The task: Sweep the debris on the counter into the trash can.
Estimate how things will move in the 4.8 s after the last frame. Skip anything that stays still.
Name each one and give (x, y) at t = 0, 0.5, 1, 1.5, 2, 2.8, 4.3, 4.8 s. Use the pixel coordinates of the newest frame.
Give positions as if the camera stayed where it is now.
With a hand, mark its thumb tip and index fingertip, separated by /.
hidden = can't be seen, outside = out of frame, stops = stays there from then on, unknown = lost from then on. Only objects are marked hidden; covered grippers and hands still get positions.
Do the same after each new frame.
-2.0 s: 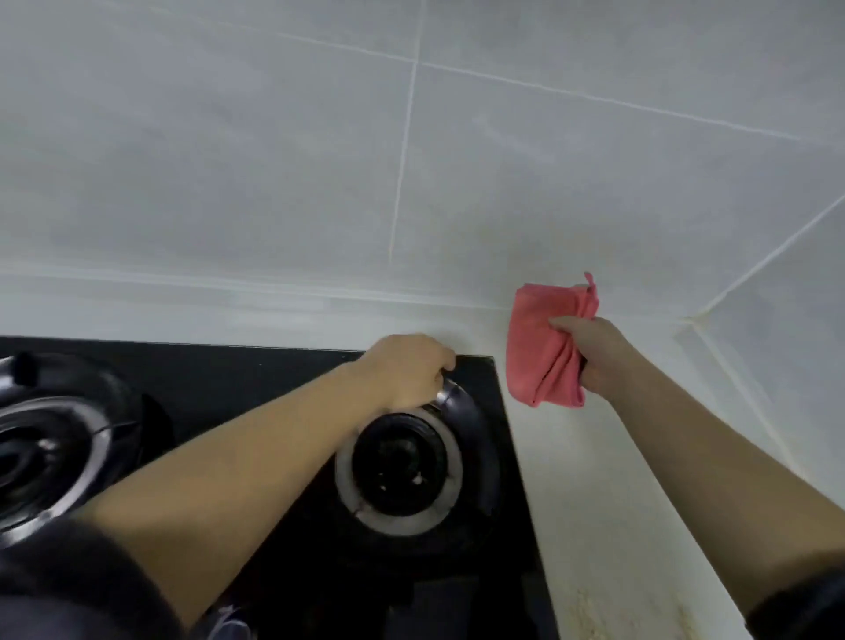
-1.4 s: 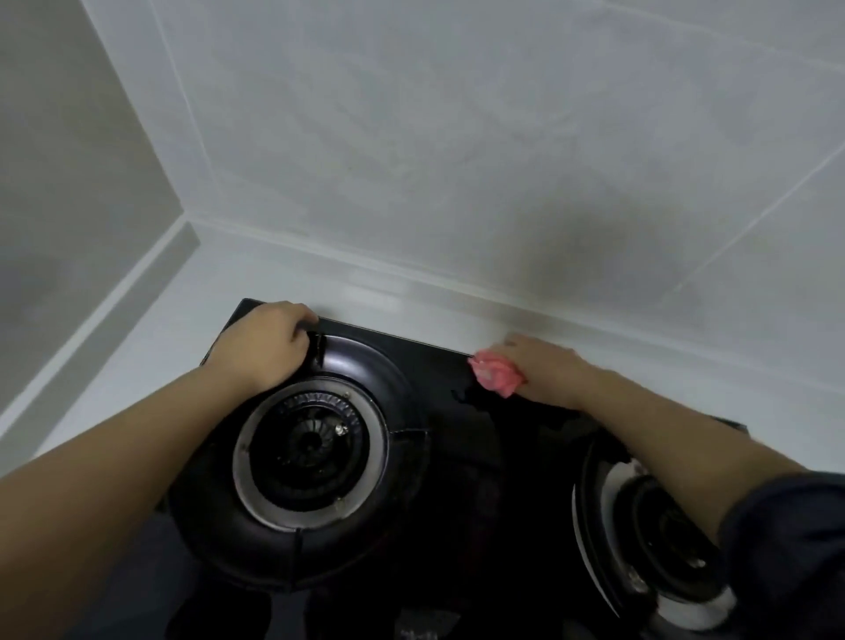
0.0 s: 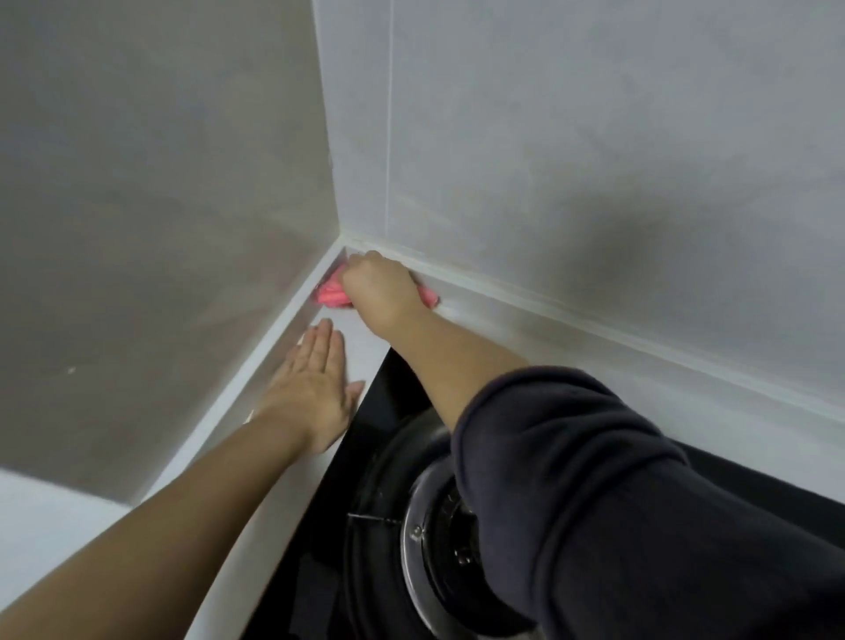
pink cleaning cloth: (338, 290) (498, 346) (431, 335) (520, 334) (581, 391) (738, 414) outside outside
left hand: (358, 372)/(333, 324) (355, 376)/(327, 327) (378, 373)/(329, 319) (378, 332)/(349, 328) (456, 332)/(440, 351) (614, 406)/(582, 439) (826, 472)/(771, 423) outside
right hand: (368, 282)/(356, 281) (512, 344)/(503, 348) (444, 340)/(443, 349) (539, 341)/(523, 343) (605, 392)/(569, 365) (755, 421)/(715, 404) outside outside

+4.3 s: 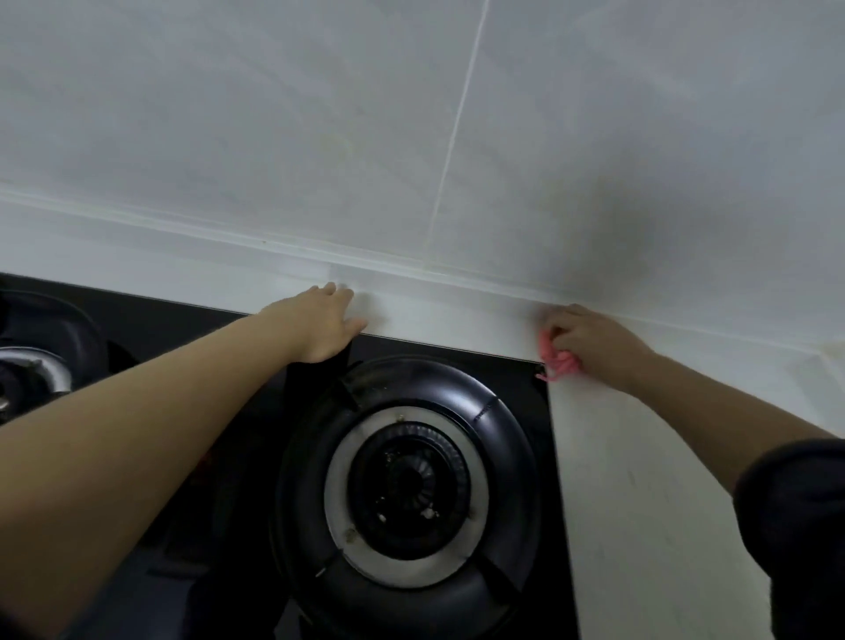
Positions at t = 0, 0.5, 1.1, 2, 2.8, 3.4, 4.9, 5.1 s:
pink cleaning cloth: (554, 356) (455, 328) (564, 340) (592, 391) (663, 354) (670, 366) (767, 383) (793, 412)
left hand: (362, 315)/(349, 288) (424, 345)/(406, 360) (422, 343)/(404, 355) (521, 377)/(486, 343) (554, 446)/(536, 350) (553, 443)/(536, 349) (559, 445)/(538, 348) (556, 450)/(536, 354)
right hand: (568, 356)/(556, 360) (477, 334)/(450, 327) (580, 342)/(581, 346) (614, 389)/(591, 384) (680, 354)/(667, 345) (676, 366)/(669, 363) (780, 381)/(764, 372) (800, 402)/(796, 412)

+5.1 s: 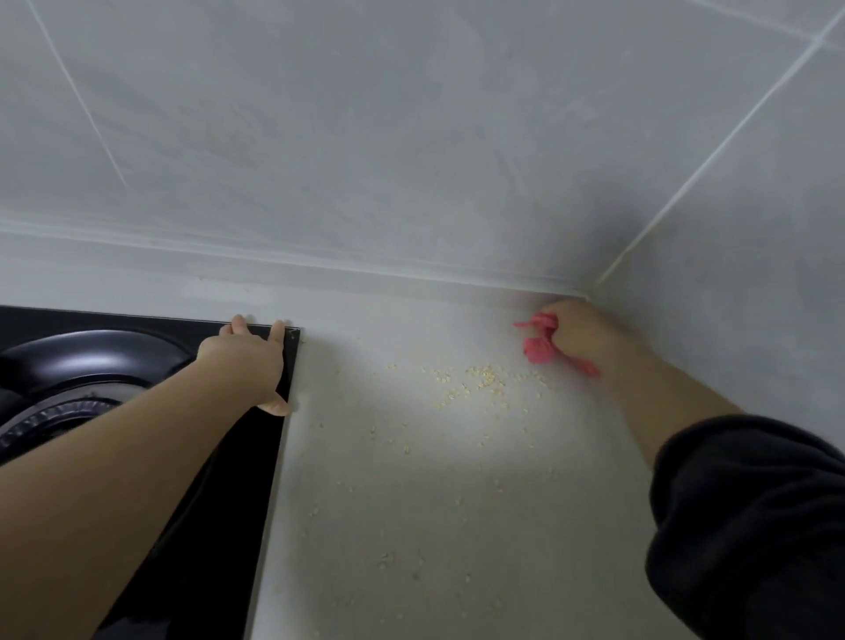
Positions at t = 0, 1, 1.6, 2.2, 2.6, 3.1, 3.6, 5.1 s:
pink cleaning cloth: (543, 342) (531, 326) (577, 370) (525, 342) (536, 319) (547, 319) (545, 356) (611, 492)
left hand: (290, 407)/(278, 311) (297, 405)/(281, 308) (292, 405)/(278, 307) (292, 406)/(277, 309) (292, 402)/(277, 306) (291, 402)/(279, 305) (330, 386)/(312, 322) (430, 545)/(497, 480)
right hand: (552, 333)/(540, 341) (555, 349)/(537, 306) (581, 352)/(554, 340) (526, 343)/(512, 331) (556, 325)/(549, 309) (560, 316)/(533, 297) (553, 352)/(527, 316) (637, 468)/(624, 445)

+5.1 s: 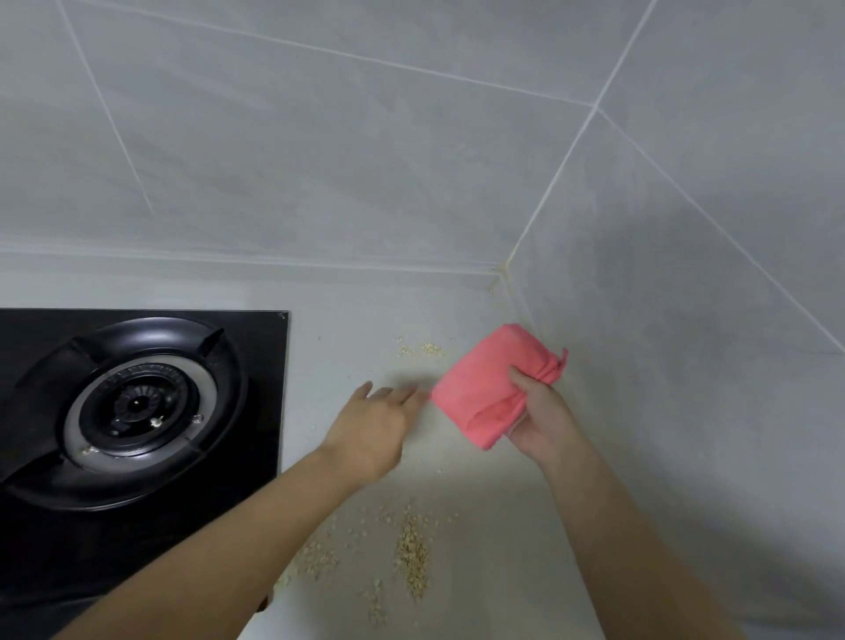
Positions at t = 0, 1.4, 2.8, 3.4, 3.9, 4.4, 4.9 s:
pink cleaning cloth: (491, 385) (453, 354) (337, 330) (322, 377) (344, 383) (386, 306) (414, 347)
left hand: (385, 424)/(424, 387) (395, 374)/(378, 361) (268, 373)/(271, 339) (259, 358)/(273, 339) (270, 380)/(271, 337) (311, 380)/(298, 329) (307, 383)/(300, 322)
right hand: (503, 368)/(498, 358) (455, 341)/(452, 334) (352, 333)/(336, 331) (333, 375)/(315, 383) (350, 397)/(325, 393) (397, 318)/(382, 307) (418, 345)/(408, 346)

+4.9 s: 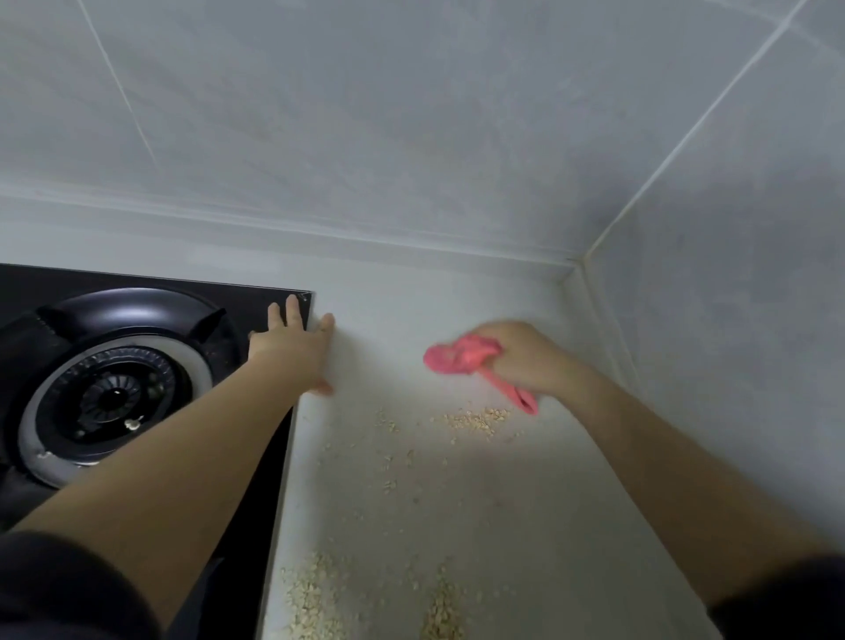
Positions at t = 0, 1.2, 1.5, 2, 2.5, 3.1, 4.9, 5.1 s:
pink cleaning cloth: (467, 356) (534, 331) (535, 429) (556, 384) (516, 354) (417, 345) (335, 405) (326, 453)
left hand: (330, 387)/(328, 309) (331, 385)/(332, 311) (336, 391)/(334, 316) (312, 401)/(322, 356) (246, 517)/(282, 395) (246, 527)/(265, 386) (253, 513)/(263, 390) (252, 516)/(262, 394)
right hand: (474, 354)/(460, 353) (541, 342)/(528, 334) (541, 435)/(530, 418) (585, 391)/(568, 371) (541, 377)/(523, 343) (433, 359)/(411, 344) (354, 408)/(321, 408) (337, 466)/(312, 479)

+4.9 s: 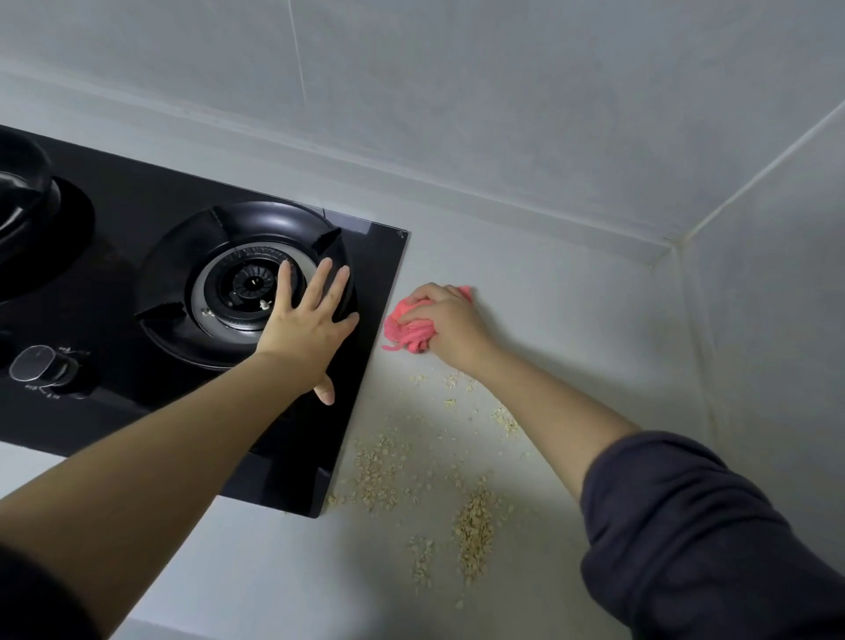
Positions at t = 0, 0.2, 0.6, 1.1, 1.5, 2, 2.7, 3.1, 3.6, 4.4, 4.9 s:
pink cleaning cloth: (412, 327) (399, 363) (387, 413) (418, 317) (456, 340) (455, 422) (578, 398) (500, 450) (567, 502) (657, 584) (598, 553)
left hand: (335, 396)/(356, 303) (334, 399)/(355, 306) (334, 400)/(352, 308) (334, 397)/(357, 304) (335, 397)/(367, 312) (331, 400)/(361, 314) (328, 398)/(359, 315) (325, 406)/(352, 322) (332, 399)/(363, 329) (299, 494)/(338, 388) (295, 494)/(334, 385)
right hand: (427, 334)/(400, 326) (405, 379)/(386, 377) (395, 419)/(373, 419) (440, 327)/(414, 328) (475, 350)/(453, 346) (471, 428)/(443, 417) (581, 408)/(573, 403) (510, 462)/(501, 434) (584, 530)/(571, 483) (693, 612)/(688, 569) (589, 597)/(606, 547)

